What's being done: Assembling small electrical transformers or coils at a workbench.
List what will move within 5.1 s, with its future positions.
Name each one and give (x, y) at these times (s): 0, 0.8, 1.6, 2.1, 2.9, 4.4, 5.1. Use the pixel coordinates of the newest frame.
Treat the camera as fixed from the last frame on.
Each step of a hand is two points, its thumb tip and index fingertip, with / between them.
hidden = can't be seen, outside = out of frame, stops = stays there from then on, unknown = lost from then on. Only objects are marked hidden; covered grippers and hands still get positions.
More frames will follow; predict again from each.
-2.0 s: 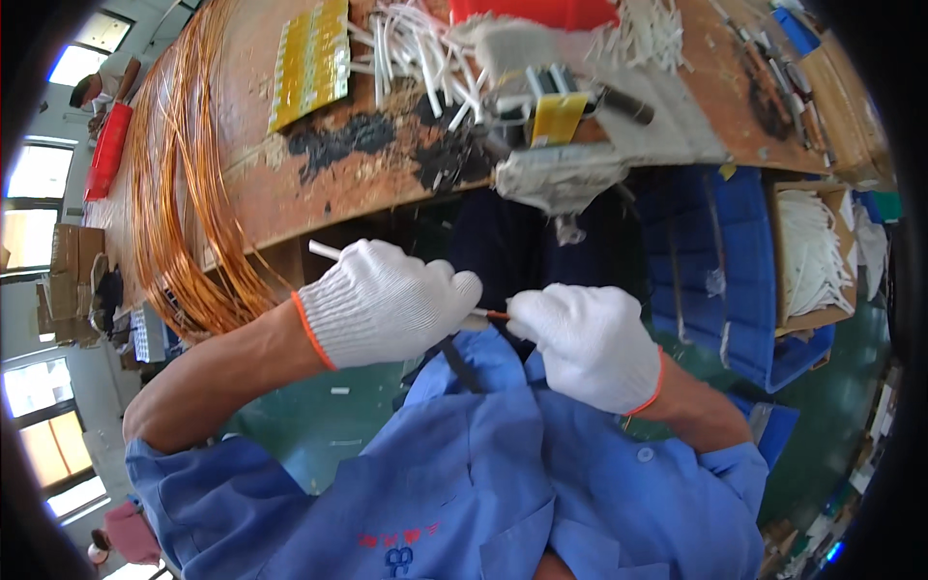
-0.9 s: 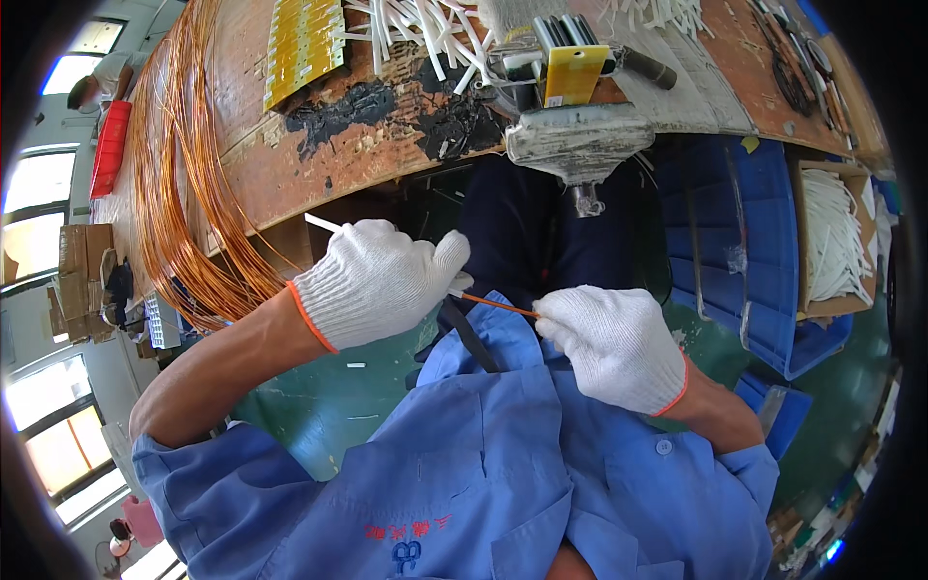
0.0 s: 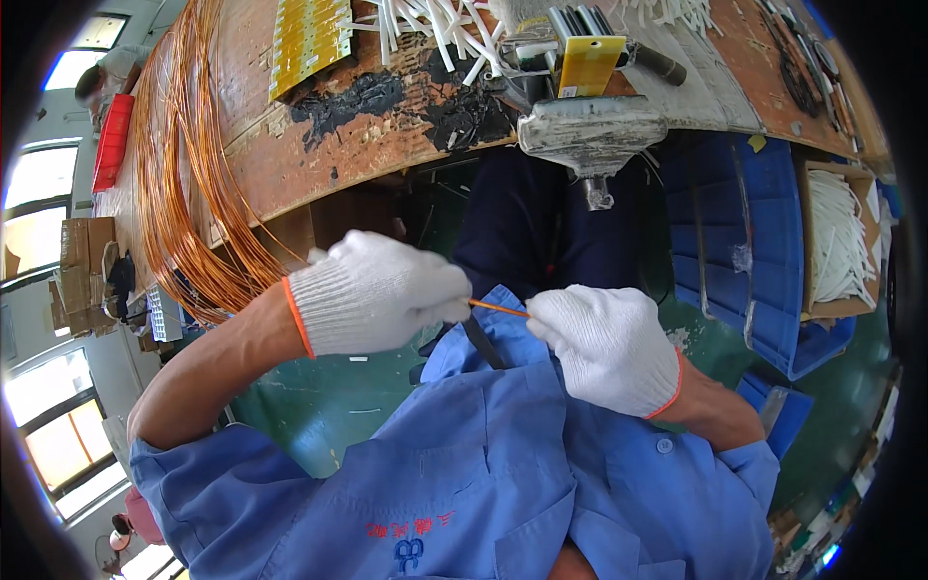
copper wire length: (500, 309) hidden (564, 260) (514, 211) (544, 214) (447, 235) (647, 78)
white insulating sleeve: (389, 280) (368, 218) (556, 257) (596, 242) (618, 247) (484, 249) hidden
left hand: (443, 309)/(451, 284) (464, 265)/(526, 199) (481, 256)/(479, 233) (310, 177)/(312, 177) (361, 199)/(342, 146) (585, 315)/(569, 305) (518, 92)/(518, 62)
right hand: (541, 324)/(540, 313) (515, 308)/(512, 283) (630, 292)/(612, 274) (665, 294)/(651, 278) (687, 294)/(673, 283) (659, 330)/(645, 308) (703, 112)/(665, 46)

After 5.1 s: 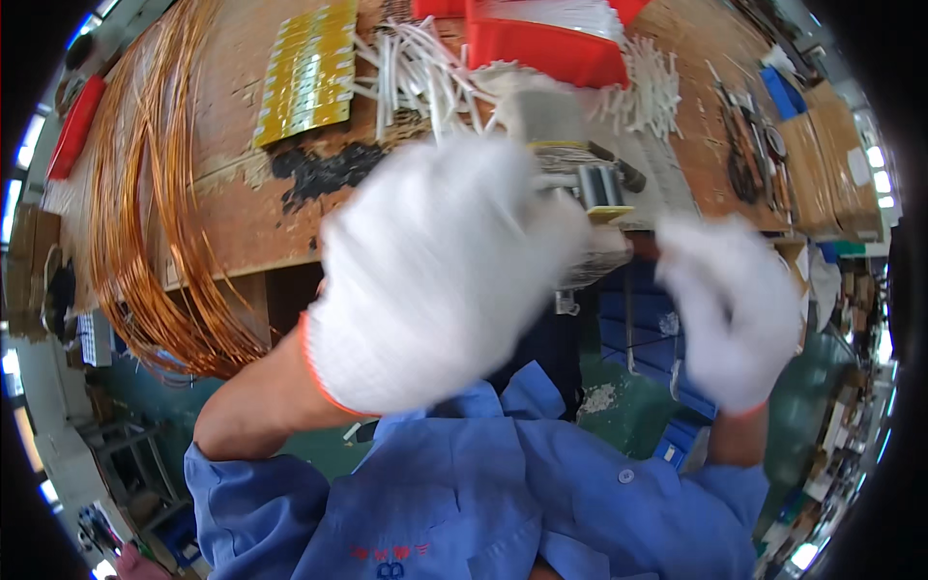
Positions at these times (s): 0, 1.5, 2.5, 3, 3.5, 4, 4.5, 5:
copper wire length: (644, 246) (617, 231) (572, 232) (558, 228) (593, 267) (557, 229) (610, 265) (550, 218)
white insulating sleeve: hidden (558, 330) (554, 330) (557, 344) (560, 344) (555, 268) (571, 326) (563, 329)
white cable tie: hidden (633, 65) (589, 234) (584, 323) (579, 322) (580, 316) (585, 319) (581, 324)
left hand: (539, 235)/(549, 214) (537, 274)/(543, 221) (562, 273)/(547, 203) (560, 247)/(549, 200) (568, 244)/(552, 199) (572, 262)/(494, 186) (561, 246)/(561, 192) (559, 235)/(495, 163)
right hand: (673, 265)/(665, 225) (654, 66)/(649, 67) (634, 218)/(608, 152) (616, 241)/(602, 128) (616, 342)/(628, 339) (554, 185)/(553, 176) (642, 327)/(647, 311) (587, 161)/(581, 170)

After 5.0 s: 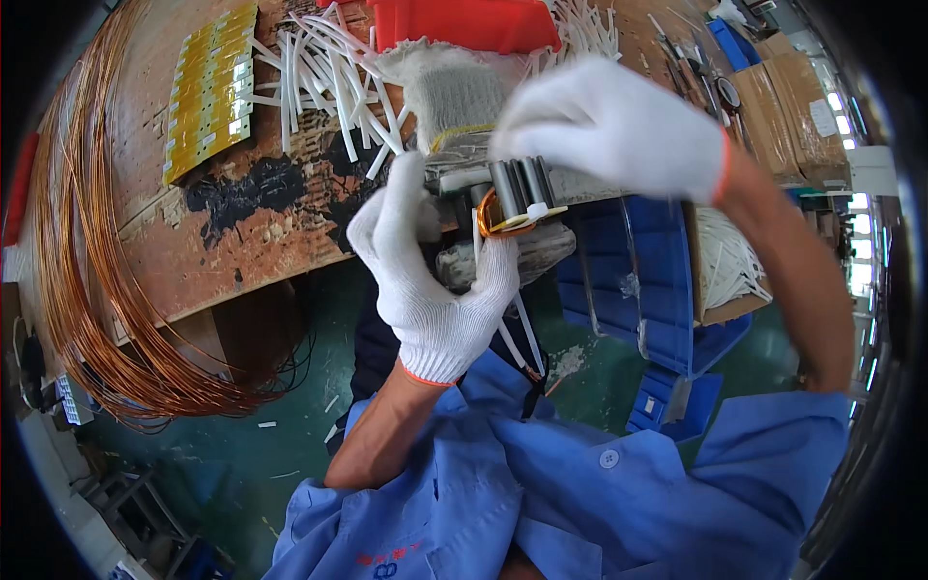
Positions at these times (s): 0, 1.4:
copper wire length: (484, 217) (503, 228)
white cable tie: (529, 333) (512, 349)
left hand: (497, 233)/(413, 163) (536, 242)/(499, 178)
right hand: (522, 147)/(518, 157) (589, 242)/(614, 250)

